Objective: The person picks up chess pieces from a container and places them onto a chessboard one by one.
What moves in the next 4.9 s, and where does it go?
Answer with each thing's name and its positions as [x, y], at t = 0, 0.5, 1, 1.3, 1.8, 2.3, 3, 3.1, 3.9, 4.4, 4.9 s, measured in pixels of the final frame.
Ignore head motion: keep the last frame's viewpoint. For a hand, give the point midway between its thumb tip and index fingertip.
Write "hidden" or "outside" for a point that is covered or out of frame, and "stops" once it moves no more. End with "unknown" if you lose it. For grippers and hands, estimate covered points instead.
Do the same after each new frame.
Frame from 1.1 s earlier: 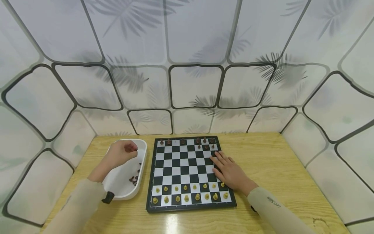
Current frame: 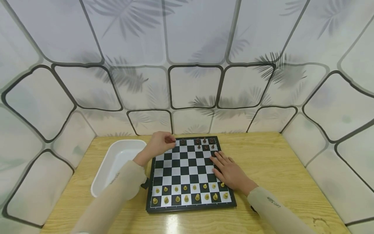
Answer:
dark brown chess pawn: [173, 141] [187, 143] [192, 145] stops
left hand: [176, 143] [189, 145] [193, 147] [193, 148] [193, 148] [193, 147] [188, 141] [184, 139] [151, 138] [138, 148] [137, 165]

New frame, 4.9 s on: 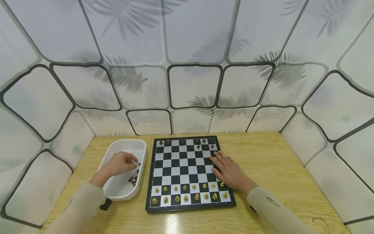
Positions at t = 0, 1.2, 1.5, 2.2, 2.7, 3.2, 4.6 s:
dark brown chess pawn: hidden hidden hidden [136, 174] [136, 175] [136, 171] [154, 141]
left hand: [137, 165] [138, 175] [138, 174] [136, 176] [136, 176] [136, 173] [155, 142]

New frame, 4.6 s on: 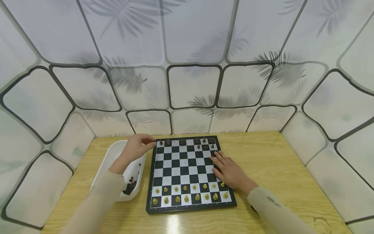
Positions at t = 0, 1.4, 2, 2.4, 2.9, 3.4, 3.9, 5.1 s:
dark brown chess pawn: [154, 141] [183, 147] stops
left hand: [155, 142] [184, 148] [185, 148] [185, 148] [185, 148] [176, 143] [150, 143] [137, 173]

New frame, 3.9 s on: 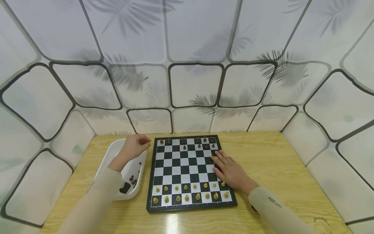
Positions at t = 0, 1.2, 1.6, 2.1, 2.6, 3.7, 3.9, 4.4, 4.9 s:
dark brown chess pawn: hidden hidden hidden hidden [137, 174] [140, 144] [145, 142] [161, 139] [173, 139]
left hand: [150, 142] [137, 172] [137, 177] [136, 180] [137, 175] [142, 146] [147, 143] [163, 141] [175, 142]

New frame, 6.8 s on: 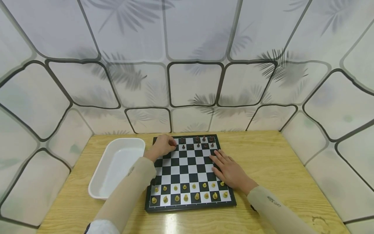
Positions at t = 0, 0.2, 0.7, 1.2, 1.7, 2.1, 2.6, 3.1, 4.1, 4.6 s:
left hand: [176, 147] [176, 146] [167, 142] [147, 141] [132, 155] [133, 168] [136, 179] [136, 182] [132, 179] [131, 175]

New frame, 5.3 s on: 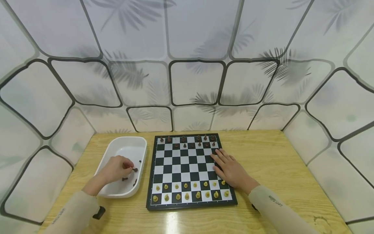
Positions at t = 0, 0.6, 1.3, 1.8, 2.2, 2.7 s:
tall dark brown chess piece: [134, 170] [136, 169] [135, 158] [142, 147] [158, 138] [174, 131]
left hand: [134, 169] [138, 168] [137, 158] [145, 148] [159, 141] [176, 133]

